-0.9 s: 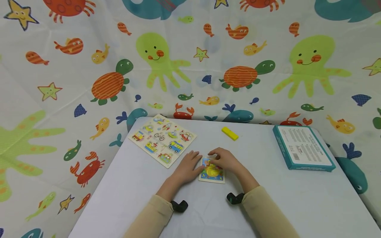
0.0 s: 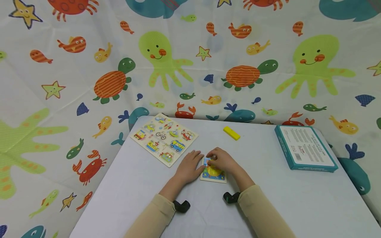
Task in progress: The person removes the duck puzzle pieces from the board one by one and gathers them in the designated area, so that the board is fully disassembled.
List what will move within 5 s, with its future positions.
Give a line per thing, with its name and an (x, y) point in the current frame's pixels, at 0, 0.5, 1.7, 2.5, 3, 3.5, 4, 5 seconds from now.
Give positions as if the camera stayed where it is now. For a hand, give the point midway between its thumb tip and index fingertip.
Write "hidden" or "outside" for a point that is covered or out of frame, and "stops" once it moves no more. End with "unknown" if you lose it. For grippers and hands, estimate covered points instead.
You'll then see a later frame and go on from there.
blue puzzle piece with orange beak: (207, 161) (207, 161) (215, 153) (233, 155) stops
right hand: (204, 161) (204, 159) (214, 152) (233, 153) (233, 154) (232, 153) (225, 152) (206, 164)

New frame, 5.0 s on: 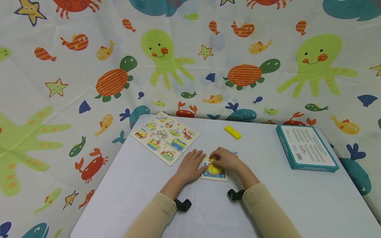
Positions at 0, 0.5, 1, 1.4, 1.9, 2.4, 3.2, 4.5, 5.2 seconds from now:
yellow duck head puzzle piece: (213, 160) (213, 160) (213, 159) (213, 160) (214, 160) (217, 156) (242, 152) (245, 156) (246, 156)
right hand: (207, 162) (207, 162) (209, 159) (210, 158) (210, 157) (215, 153) (240, 149) (243, 153) (236, 150)

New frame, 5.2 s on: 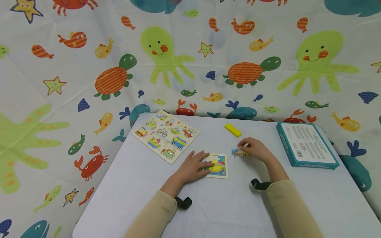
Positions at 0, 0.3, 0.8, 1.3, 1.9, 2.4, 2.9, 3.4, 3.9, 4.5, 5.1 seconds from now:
blue and pink corner puzzle piece: (221, 159) (221, 159) (221, 160) (221, 161) (221, 161) (220, 158) (220, 158) (234, 152) (256, 153) (260, 154) (259, 155)
right hand: (236, 148) (226, 152) (218, 159) (217, 161) (217, 160) (217, 157) (217, 156) (231, 149) (254, 148) (257, 151) (256, 151)

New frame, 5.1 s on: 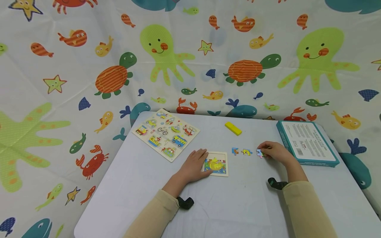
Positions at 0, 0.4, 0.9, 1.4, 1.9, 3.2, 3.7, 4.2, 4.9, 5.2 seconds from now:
blue and yellow edge puzzle piece: (208, 164) (208, 164) (208, 164) (208, 164) (208, 164) (208, 163) (208, 163) (208, 162) (216, 156) (226, 155)
right hand: (257, 150) (257, 149) (245, 146) (221, 151) (208, 159) (207, 161) (207, 160) (208, 159) (215, 154) (225, 152)

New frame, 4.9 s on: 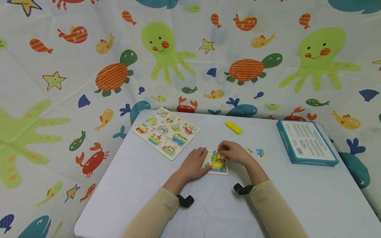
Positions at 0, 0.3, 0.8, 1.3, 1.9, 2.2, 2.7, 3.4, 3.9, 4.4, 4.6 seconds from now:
blue and yellow edge puzzle piece: (217, 155) (227, 154) (237, 158) stops
right hand: (216, 153) (226, 151) (236, 154) (237, 156) (236, 156) (234, 154) (221, 154) (212, 159) stops

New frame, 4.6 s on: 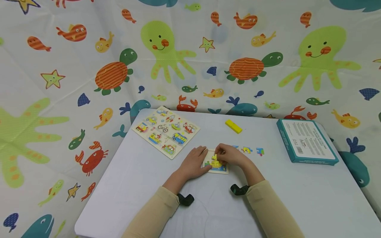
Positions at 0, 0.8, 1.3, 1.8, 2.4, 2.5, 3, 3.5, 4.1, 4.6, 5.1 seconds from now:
yellow duck body puzzle piece: (215, 159) (216, 159) (217, 160) (231, 155) (246, 159) (247, 159) (248, 159) (248, 159) (248, 160) hidden hidden
right hand: (213, 157) (213, 156) (215, 155) (229, 151) (245, 153) (246, 154) (246, 154) (246, 154) (238, 152) (221, 156) (216, 159)

